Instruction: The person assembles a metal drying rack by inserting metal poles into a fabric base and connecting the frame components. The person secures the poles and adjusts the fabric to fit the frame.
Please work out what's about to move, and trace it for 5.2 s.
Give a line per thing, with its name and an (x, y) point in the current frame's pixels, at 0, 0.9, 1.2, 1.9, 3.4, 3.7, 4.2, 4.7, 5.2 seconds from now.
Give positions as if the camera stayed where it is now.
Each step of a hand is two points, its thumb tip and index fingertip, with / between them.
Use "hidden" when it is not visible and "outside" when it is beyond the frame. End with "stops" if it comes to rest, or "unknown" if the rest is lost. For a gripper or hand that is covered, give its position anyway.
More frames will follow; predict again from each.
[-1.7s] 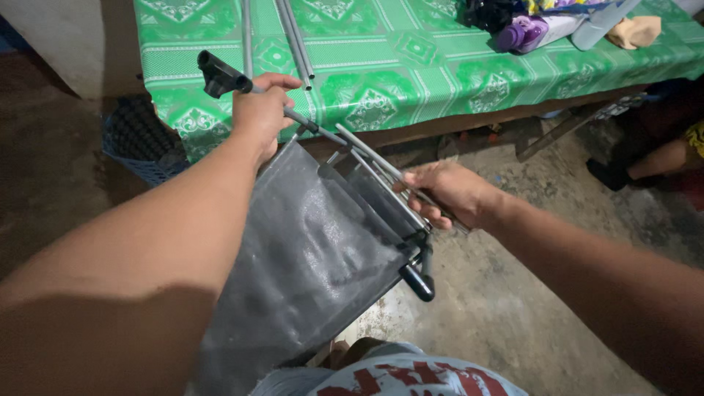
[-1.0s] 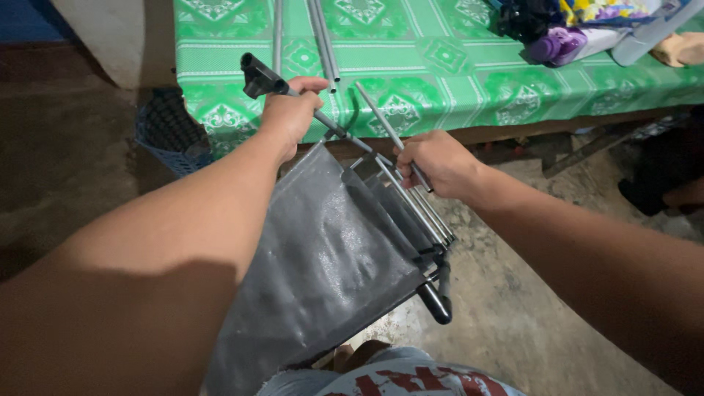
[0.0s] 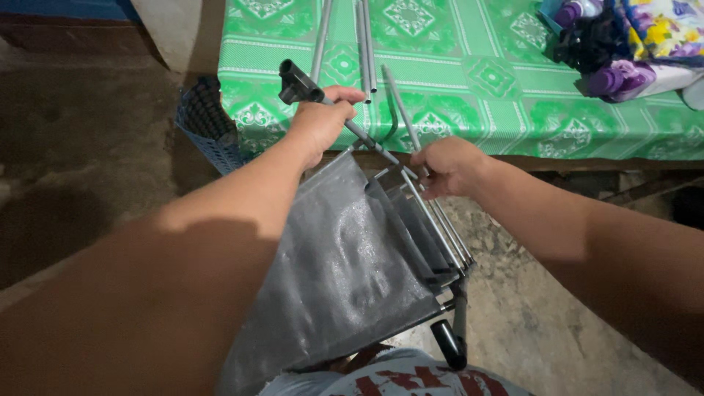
metal rack with gray fabric shelves: (336, 264) (338, 265) (338, 276) (332, 293) (328, 297) (334, 294) (348, 289) (361, 286) (376, 277)
short gray metal pole: (406, 119) (395, 72) stops
left hand: (352, 112)/(363, 99) (356, 120)/(363, 105) (365, 120)/(374, 101) (365, 147)/(365, 135) (251, 209)/(265, 168) (244, 218)/(258, 177) (243, 224)/(260, 189) (270, 215)/(282, 177) (286, 202)/(295, 169)
right hand: (415, 156)/(414, 162) (398, 151)/(394, 139) (371, 163)/(372, 123) (352, 175)/(351, 129) (401, 104)/(408, 100) (415, 101)/(420, 104) (464, 85)/(466, 93) (482, 101)/(490, 104) (535, 91)/(522, 108)

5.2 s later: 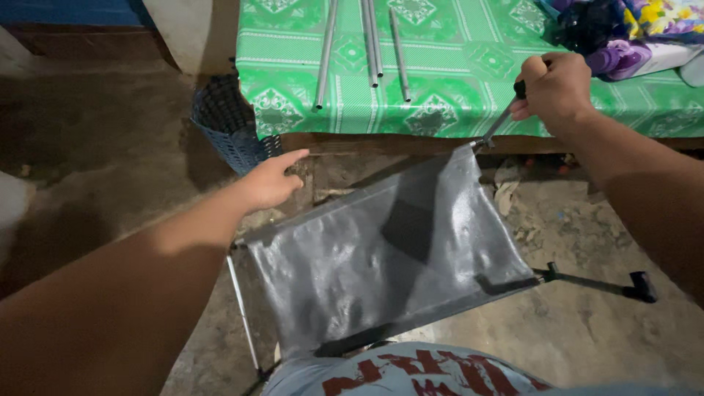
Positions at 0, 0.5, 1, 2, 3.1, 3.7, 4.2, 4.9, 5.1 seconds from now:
metal rack with gray fabric shelves: (385, 253) (363, 229) (362, 229) (356, 228) (360, 228) (353, 233) (351, 230) (351, 230) (355, 235)
left hand: (298, 183)/(305, 152) (301, 186)/(307, 151) (289, 185)/(288, 153) (282, 188)/(281, 157) (277, 192)/(274, 163) (275, 197)/(272, 168) (279, 203)/(276, 173) (273, 214)/(270, 183) (272, 215)/(268, 184)
right hand: (532, 63)/(520, 82) (525, 86)/(513, 99) (508, 101)/(505, 112) (505, 131)/(501, 136) (513, 142)/(509, 129) (503, 152)/(506, 135) (502, 152)/(503, 127) (503, 170)/(510, 146) (505, 184)/(509, 160)

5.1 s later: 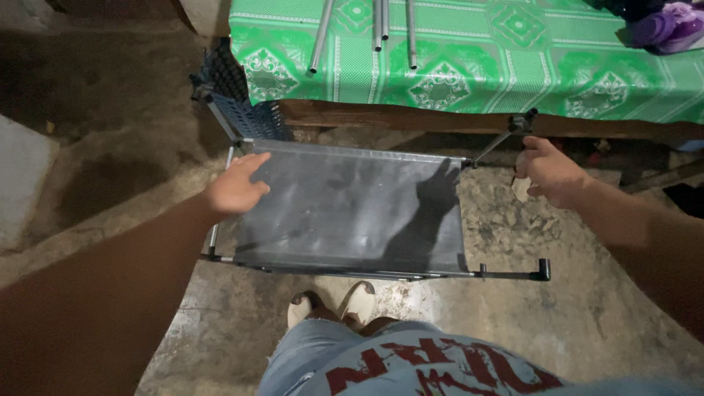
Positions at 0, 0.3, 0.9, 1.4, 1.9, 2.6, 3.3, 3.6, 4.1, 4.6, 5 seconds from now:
left hand: (264, 188)/(263, 155) (262, 190)/(263, 156) (237, 207)/(242, 172) (209, 216)/(210, 181) (200, 232)/(204, 197) (209, 243)/(186, 237) (227, 225)/(203, 224) (235, 221)/(224, 222) (253, 220)/(235, 216) (245, 221)/(238, 219) (243, 220)/(234, 213)
right hand: (521, 169)/(531, 142) (518, 194)/(514, 167) (499, 214)/(494, 186) (455, 214)/(453, 186) (406, 201)/(405, 167) (356, 205)/(352, 149) (322, 221)/(315, 166) (313, 224)/(306, 169) (296, 240)/(287, 181) (299, 242)/(287, 185) (300, 247)/(287, 188)

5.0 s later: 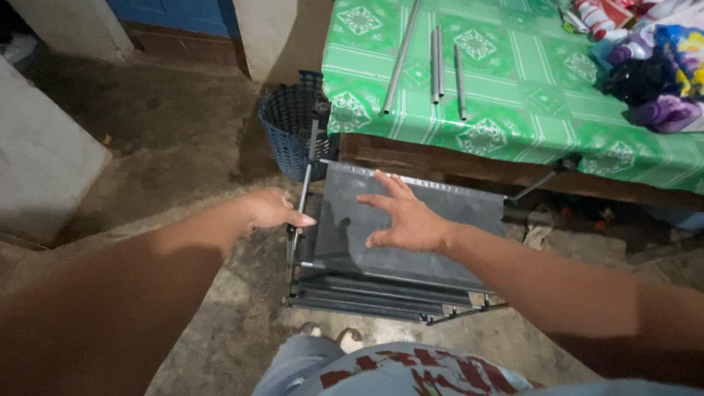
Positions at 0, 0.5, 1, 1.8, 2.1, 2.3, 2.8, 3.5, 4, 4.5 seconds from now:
metal rack with gray fabric shelves: (405, 233) (408, 236) (413, 242) (409, 242) (413, 243) (415, 242) (414, 242) (408, 246) (413, 251) (420, 258)
left hand: (310, 225)/(296, 221) (326, 230)/(317, 224) (340, 227)/(327, 217) (369, 217)/(367, 214) (370, 220)/(367, 224) (356, 200)/(354, 210) (331, 222)/(317, 218) (321, 209)/(331, 233) (326, 196)/(340, 238) (332, 192)/(359, 242)
right hand: (370, 249)/(360, 200) (357, 257)/(353, 209) (337, 267)/(343, 234) (340, 251)/(340, 233) (346, 257)/(347, 246) (349, 258)/(346, 248) (345, 263)/(344, 255) (344, 263)/(344, 250) (363, 274)/(359, 255) (381, 268)/(373, 245)

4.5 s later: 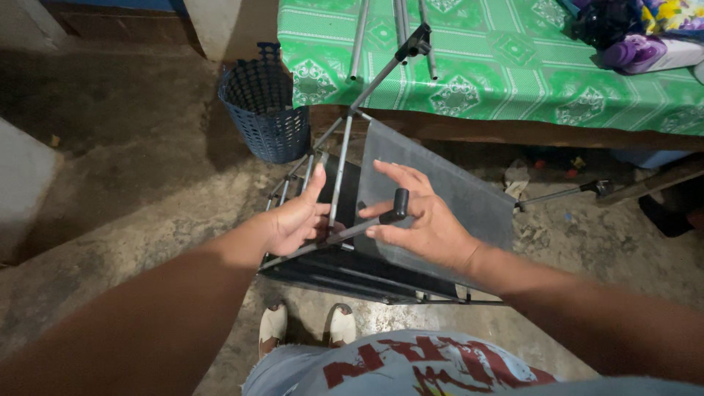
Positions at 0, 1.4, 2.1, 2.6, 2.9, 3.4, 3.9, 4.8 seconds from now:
metal rack with gray fabric shelves: (412, 225) (430, 223) (438, 224) (433, 228) (434, 232) (441, 232) (446, 225) (438, 215)
left hand: (315, 169)/(349, 217) (377, 162)/(395, 198) (425, 202)/(425, 204) (423, 195)/(421, 198) (423, 191)/(418, 215) (435, 189)/(428, 209) (445, 192)/(441, 206) (439, 176)/(439, 197)
right hand: (375, 241)/(365, 218) (394, 168)/(387, 175) (426, 149)/(418, 155) (427, 145)/(422, 149) (429, 145)/(427, 149) (447, 134)/(439, 139) (461, 122)/(445, 129) (441, 116)/(431, 126)

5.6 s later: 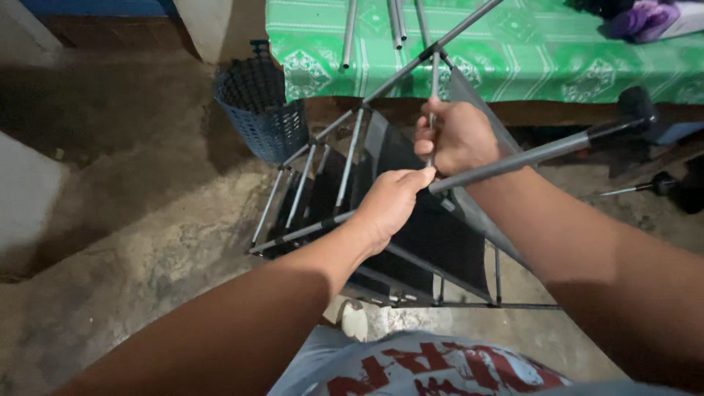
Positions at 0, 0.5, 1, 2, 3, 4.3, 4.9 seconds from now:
left hand: (431, 172)/(437, 191) (429, 176)/(438, 192) (426, 173)/(431, 192) (424, 182)/(433, 197) (425, 192)/(433, 205) (424, 192)/(429, 207) (419, 193)/(421, 211)
right hand: (435, 104)/(432, 111) (436, 104)/(430, 107) (429, 117)/(420, 121) (430, 118)/(418, 124) (431, 128)/(423, 131) (433, 138)/(422, 147) (433, 129)/(425, 145)

